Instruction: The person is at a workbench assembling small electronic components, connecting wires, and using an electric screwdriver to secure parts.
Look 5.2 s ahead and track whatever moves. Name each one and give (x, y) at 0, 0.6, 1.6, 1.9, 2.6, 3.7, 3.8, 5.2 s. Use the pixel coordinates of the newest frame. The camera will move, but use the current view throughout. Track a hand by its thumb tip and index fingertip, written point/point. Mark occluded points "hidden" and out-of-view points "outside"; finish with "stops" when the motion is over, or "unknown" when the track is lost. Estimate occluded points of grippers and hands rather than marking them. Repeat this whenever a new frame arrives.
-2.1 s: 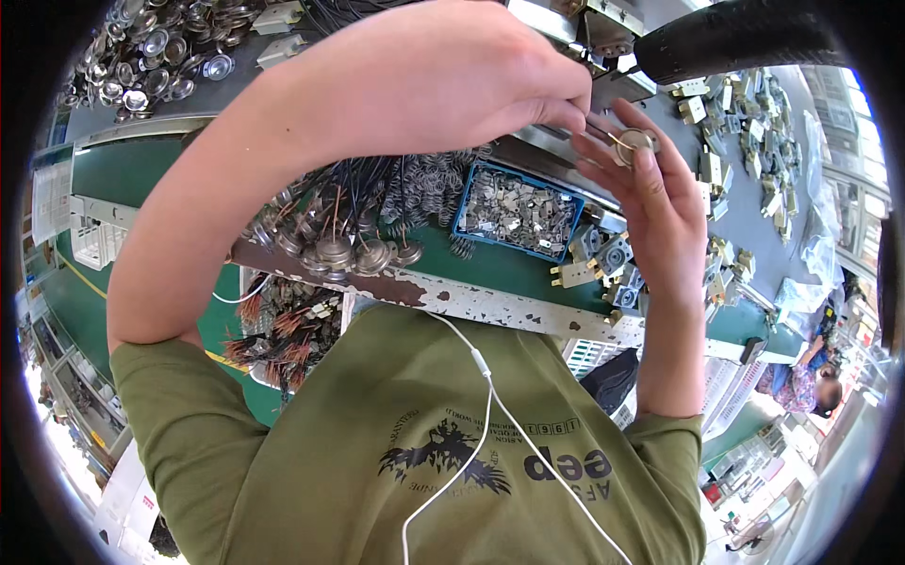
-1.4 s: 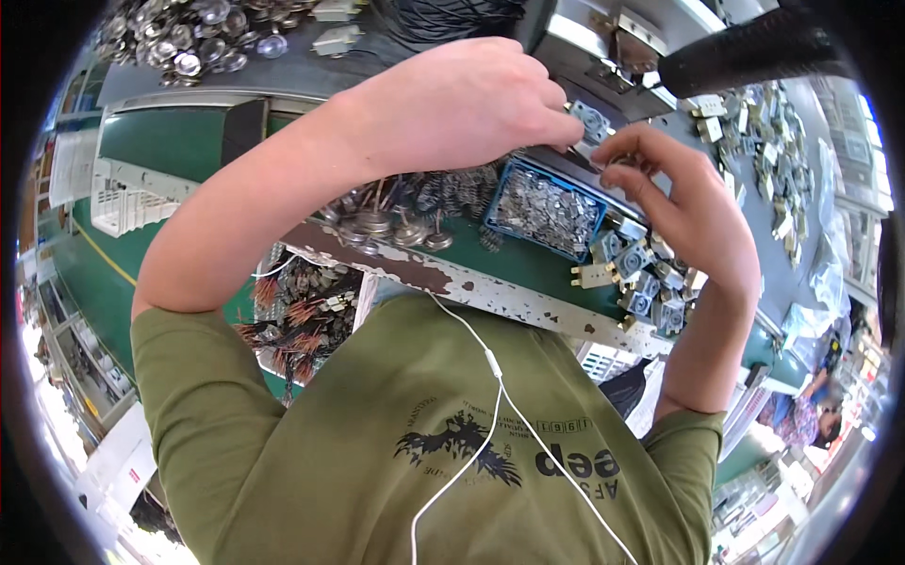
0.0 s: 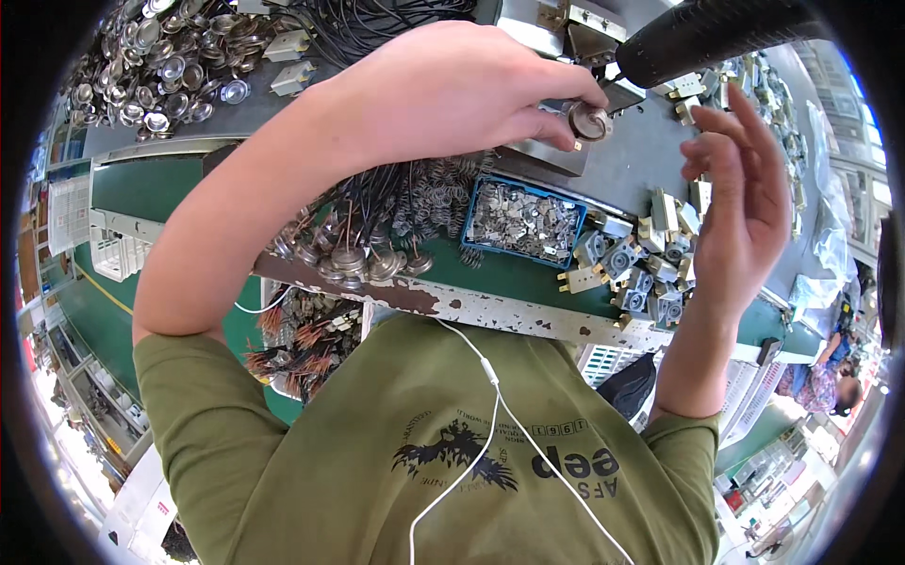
black electric screwdriver: (714, 35) (762, 66) (759, 42) (754, 38) (754, 25) (752, 110) (752, 110) (735, 87)
round metal capsule with black lead: (588, 123) (557, 124) (559, 129) (560, 128) (560, 129) (561, 124) stops
left hand: (559, 139)/(587, 111) (538, 135)/(541, 108) (531, 142)/(548, 112) (532, 133)/(530, 115) (530, 135)/(538, 117) (536, 132)/(540, 109) stops

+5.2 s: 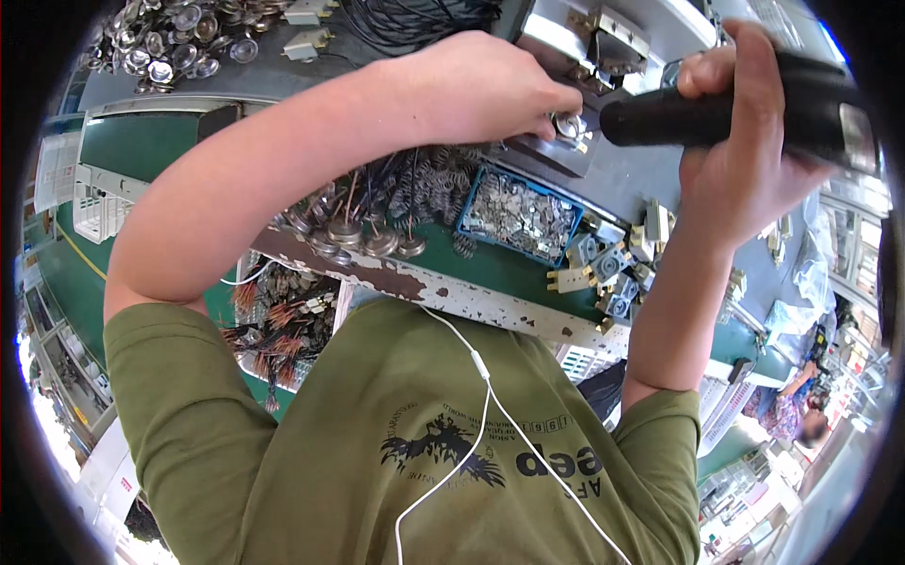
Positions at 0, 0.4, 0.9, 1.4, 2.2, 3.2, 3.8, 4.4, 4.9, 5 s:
black electric screwdriver: (742, 113) (746, 116) (731, 136) (794, 125) outside (749, 74) (722, 63) (703, 51) (771, 114) (759, 95)
round metal capsule with black lead: (568, 126) (563, 127) (566, 129) (563, 130) (563, 130) (558, 126) (558, 130) (564, 126) (565, 136) (554, 142)
left hand: (542, 131)/(545, 110) (537, 133)/(540, 112) (536, 129)/(562, 114) (528, 230)/(527, 223) (522, 218)/(535, 213) (525, 131)/(527, 121) (523, 125)/(527, 121) (526, 133)/(521, 108) (543, 139)/(560, 123) (529, 148)/(556, 132)
right hand: (745, 43)/(736, 27) (721, 33)/(730, 23) (703, 32)/(730, 11) unknown

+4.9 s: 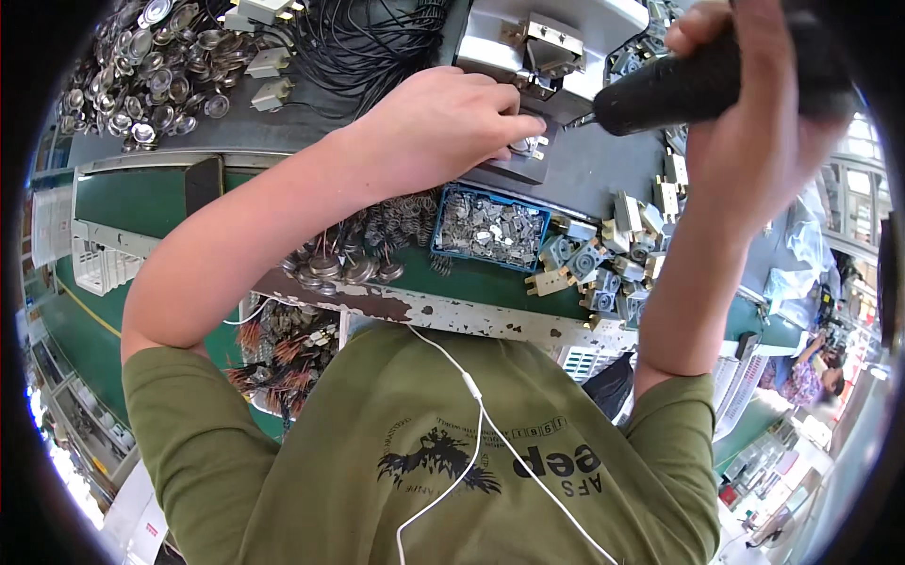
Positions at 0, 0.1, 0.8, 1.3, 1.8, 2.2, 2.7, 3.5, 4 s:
black electric screwdriver: (714, 78) (704, 63) (701, 30) stops
grey thermostat housing with brass terminals: hidden hidden (668, 194) (627, 174) (601, 165) (511, 129) (521, 136) stops
round metal capsule with black lead: (392, 270) (392, 270) (392, 270) (392, 270) (392, 270) (392, 270) (392, 270) (394, 263) (510, 264)
left hand: (502, 149)/(516, 131) (489, 161)/(513, 141) outside (440, 179)/(438, 181) (450, 156)/(456, 141) (433, 84)/(445, 59) (374, 177)/(376, 171) (342, 153)/(347, 145) (400, 48)/(399, 33)
right hand: outside outside (669, 199)/(677, 172) (647, 186)/(631, 128) (622, 181)/(613, 120) (523, 150)/(521, 122) (437, 224)/(417, 195) (404, 179)/(403, 155) (489, 250)/(475, 200)

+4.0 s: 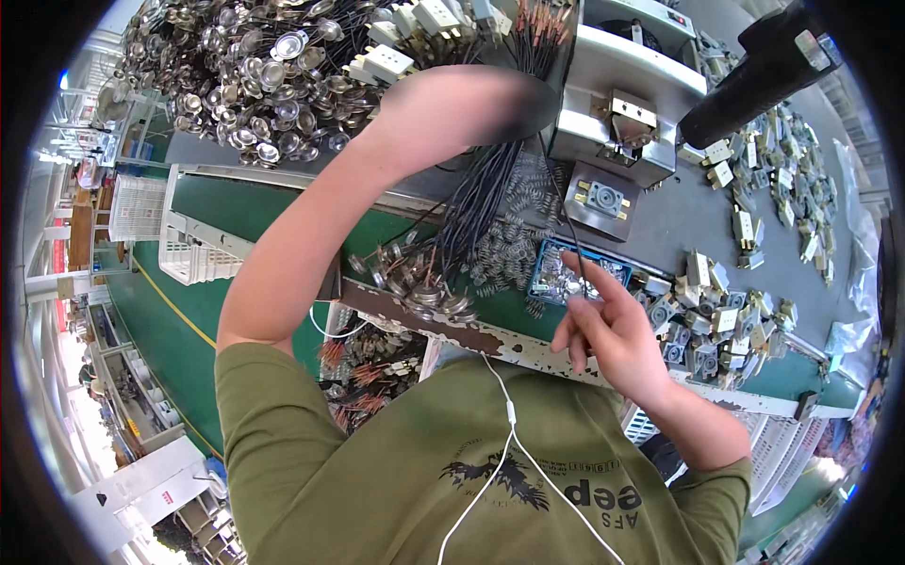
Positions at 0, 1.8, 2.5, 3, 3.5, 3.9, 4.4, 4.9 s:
round metal capsule with black lead: (590, 308) (657, 227) (641, 209) (662, 207) (637, 231) (626, 227) (606, 244) (604, 244)
left hand: (500, 115)/(499, 102) (583, 214)/(589, 204) (578, 207)/(568, 195) (581, 222)/(587, 213) (583, 233)/(561, 214) (580, 244)/(553, 223) (575, 249)/(564, 219) (575, 249)/(594, 229)
right hand: (573, 295)/(563, 251) (650, 238)/(643, 198) (641, 218)/(641, 186) (679, 209)/(654, 188) (619, 251)/(630, 199) (612, 253)/(609, 204) (614, 262)/(597, 212) (618, 234)/(627, 180)

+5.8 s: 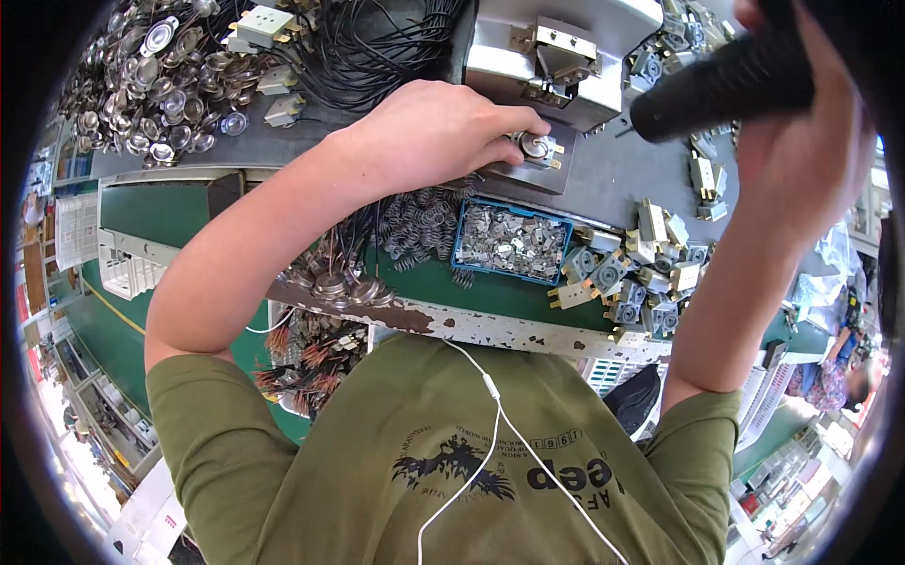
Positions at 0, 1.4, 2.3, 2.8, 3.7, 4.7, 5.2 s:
black electric screwdriver: (742, 79) (727, 45) (713, 102) (704, 100) (739, 125) (749, 61) outside
left hand: (513, 158)/(531, 131) (514, 161)/(535, 135) (516, 159)/(532, 131) (516, 156)/(533, 130) (528, 183)/(549, 165) (525, 251)/(523, 244) (526, 264)/(534, 255)

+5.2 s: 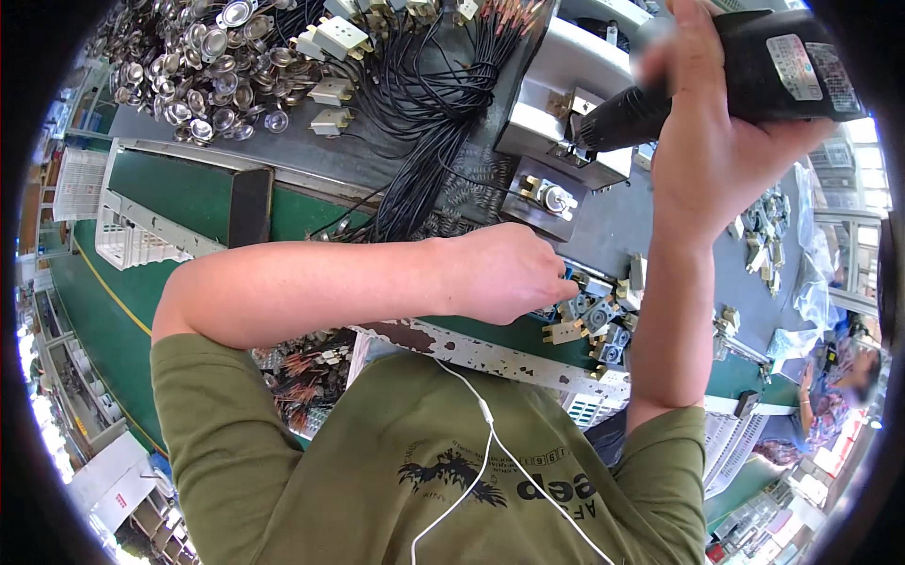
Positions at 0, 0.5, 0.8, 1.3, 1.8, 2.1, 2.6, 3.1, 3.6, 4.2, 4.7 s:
black electric screwdriver: (721, 85) (730, 185) (725, 197) (701, 141) (684, 135) (694, 150) (694, 178) (687, 179) (685, 173) (694, 138) (632, 126)
left hand: (528, 299)/(536, 292) (528, 261)/(534, 259) (526, 204)/(524, 197) (517, 202)/(520, 195) (518, 200)/(523, 195) (516, 201)/(520, 194) (532, 215)/(526, 191) (541, 214)/(528, 193) (526, 205)/(527, 192) (520, 200)/(521, 195) (524, 196)/(527, 171)
right hand: (674, 22)/(746, 27) (742, 99)/(752, 73) (709, 105)/(756, 92) (614, 73)/(708, 61) (599, 75)/(676, 57) (605, 84)/(677, 59) (667, 98)/(685, 68) (712, 101)/(694, 73) (672, 109)/(671, 79) (600, 78)/(697, 57) (592, 44)/(635, 22)

